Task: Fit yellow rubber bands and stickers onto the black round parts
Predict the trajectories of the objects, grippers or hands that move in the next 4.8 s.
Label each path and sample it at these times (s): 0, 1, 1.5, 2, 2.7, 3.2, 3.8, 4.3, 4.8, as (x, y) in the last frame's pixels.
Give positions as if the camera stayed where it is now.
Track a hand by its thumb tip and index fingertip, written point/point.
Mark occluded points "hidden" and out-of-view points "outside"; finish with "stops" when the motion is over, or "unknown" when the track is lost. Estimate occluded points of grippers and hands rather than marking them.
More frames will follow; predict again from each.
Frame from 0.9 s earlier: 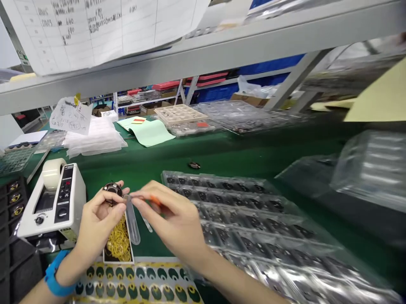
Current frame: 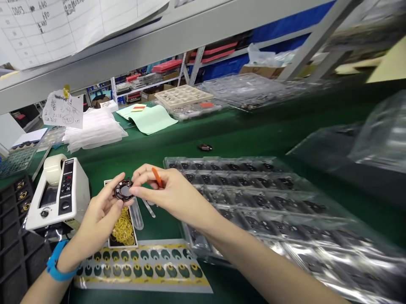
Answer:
orange plastic stick: (157, 177) (138, 190) (138, 180) (155, 214) (151, 215) (153, 220) (151, 223) (156, 191) (155, 226)
black round part: (124, 190) (124, 190) (122, 191) (107, 191) (122, 201) (121, 203) (120, 205) (116, 199) (115, 208)
left hand: (123, 198)/(123, 174) (126, 190)/(126, 180) (125, 191)/(124, 182) (117, 192)/(115, 192) (127, 200)/(124, 186) (122, 204)/(124, 190) (121, 206)/(126, 193) (121, 190)/(114, 192) (123, 207)/(119, 207)
right hand: (130, 188)/(135, 197) (133, 189)/(135, 197) (127, 188)/(134, 193) (132, 198)/(130, 198) (130, 196)/(125, 198) (130, 200)/(123, 200) (129, 204)/(122, 203) (132, 187)/(133, 190) (127, 206)/(138, 218)

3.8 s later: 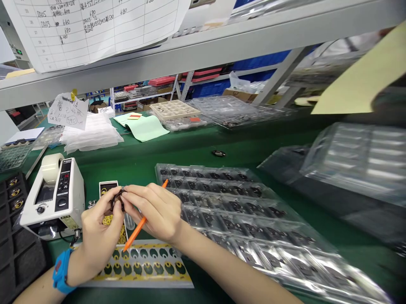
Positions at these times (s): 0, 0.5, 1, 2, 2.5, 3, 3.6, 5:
orange plastic stick: (146, 216) (151, 189) (148, 220) (146, 185) (129, 220) (170, 187) (159, 172) (146, 190)
black round part: (119, 200) (115, 195) (114, 204) (112, 186) (117, 209) (138, 167) (122, 177) (127, 198)
left hand: (119, 202)/(125, 190) (119, 187)/(112, 189) (120, 203)/(117, 203) (113, 188)/(120, 187) (100, 236)/(96, 221) (44, 237)/(48, 241) (67, 202)/(63, 220) (120, 193)/(117, 210)
right hand: (126, 200)/(121, 198) (129, 185)/(130, 188) (124, 201)/(134, 213) (121, 182)/(129, 201) (102, 223)/(117, 233) (141, 184)/(141, 189) (142, 178)/(137, 184) (134, 191)/(141, 204)

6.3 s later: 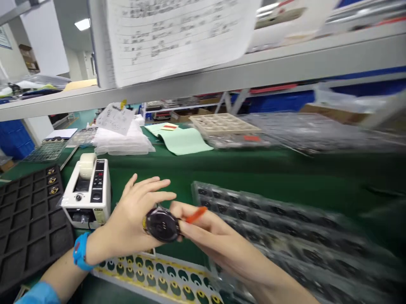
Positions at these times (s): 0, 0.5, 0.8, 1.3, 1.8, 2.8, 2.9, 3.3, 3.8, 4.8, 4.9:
orange plastic stick: (193, 217) (168, 175) (164, 173) (271, 170) (233, 196) (227, 206) (213, 211) (194, 222) (278, 179) (196, 200) (179, 200)
black round part: (162, 224) (162, 186) (162, 170) stops
black round part: (53, 191) (53, 191) (54, 190) (141, 184) (153, 178) (160, 183) (158, 183) (153, 184) (152, 186) (153, 190) (154, 190)
yellow ring sticker backing: (53, 191) (53, 191) (72, 189) (141, 183) (153, 178) (158, 184) (157, 183) (153, 184) (151, 186) (153, 189) (154, 189)
left hand: (174, 234)/(174, 200) (48, 185)/(45, 188) (53, 182)/(50, 185) (135, 175)/(130, 166) (152, 177)/(152, 163) (163, 181)/(155, 167) (161, 180)/(153, 166) (155, 184)/(154, 171) (164, 187)/(159, 177) (166, 190)/(162, 180) (165, 196)/(162, 180)
right hand: (175, 216)/(171, 230) (151, 177)/(155, 181) (154, 175)/(155, 178) (266, 156)/(216, 175) (203, 184)/(187, 191) (190, 191)/(183, 190) (185, 195)/(176, 194) (181, 206)/(164, 200) (232, 167)/(223, 167) (188, 191)/(179, 201) (176, 192)/(168, 197)

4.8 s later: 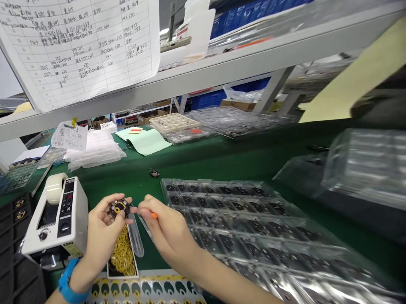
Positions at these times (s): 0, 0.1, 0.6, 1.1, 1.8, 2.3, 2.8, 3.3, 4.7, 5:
orange plastic stick: (153, 215) (141, 217) (142, 209) (152, 193) (177, 176) (220, 176) (195, 155) (163, 191) (141, 204) (137, 205)
black round part: (119, 209) (121, 208) (124, 211) (113, 198) (90, 198) (98, 196) (122, 202) (126, 206) (124, 208) (123, 208)
small silver disc: hidden hidden hidden hidden hidden hidden (180, 165) (132, 204) hidden hidden
yellow ring sticker backing: (119, 208) (120, 207) (124, 210) (130, 204) hidden hidden hidden hidden hidden hidden
left hand: (128, 208)/(125, 197) (130, 214)/(125, 196) (132, 219)/(128, 195) (119, 203)/(115, 187) (92, 190)/(88, 191) (94, 187)/(95, 189) (120, 206)/(117, 189) (128, 213)/(126, 190) (130, 210)/(127, 200) (128, 207)/(125, 200)
right hand: (145, 207)/(139, 219) (137, 209)/(131, 215) (137, 205)/(129, 208) (132, 204)/(137, 210) (171, 179)/(167, 180) (218, 180)/(222, 175) (181, 164)/(184, 170) (137, 200)/(141, 210) (133, 204)/(135, 213) (133, 205)/(133, 213)

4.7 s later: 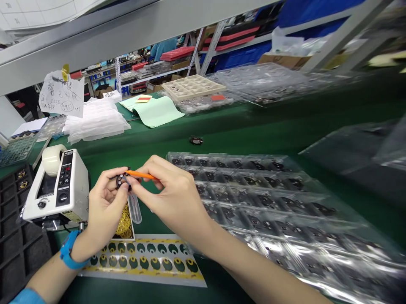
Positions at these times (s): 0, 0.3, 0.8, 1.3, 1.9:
orange plastic stick: (143, 176) (139, 177) (138, 169) (170, 211) (151, 201)
black round part: (123, 181) (122, 181) (125, 182) (114, 178) (119, 185)
left hand: (130, 182)/(127, 172) (128, 179)/(124, 172) (129, 179)/(125, 172) (119, 175)/(110, 177) (124, 183)/(123, 170)
right hand: (133, 176)/(135, 185) (133, 177)/(133, 185) (130, 174)/(139, 184) (139, 184)/(131, 186) (130, 179)/(125, 181)

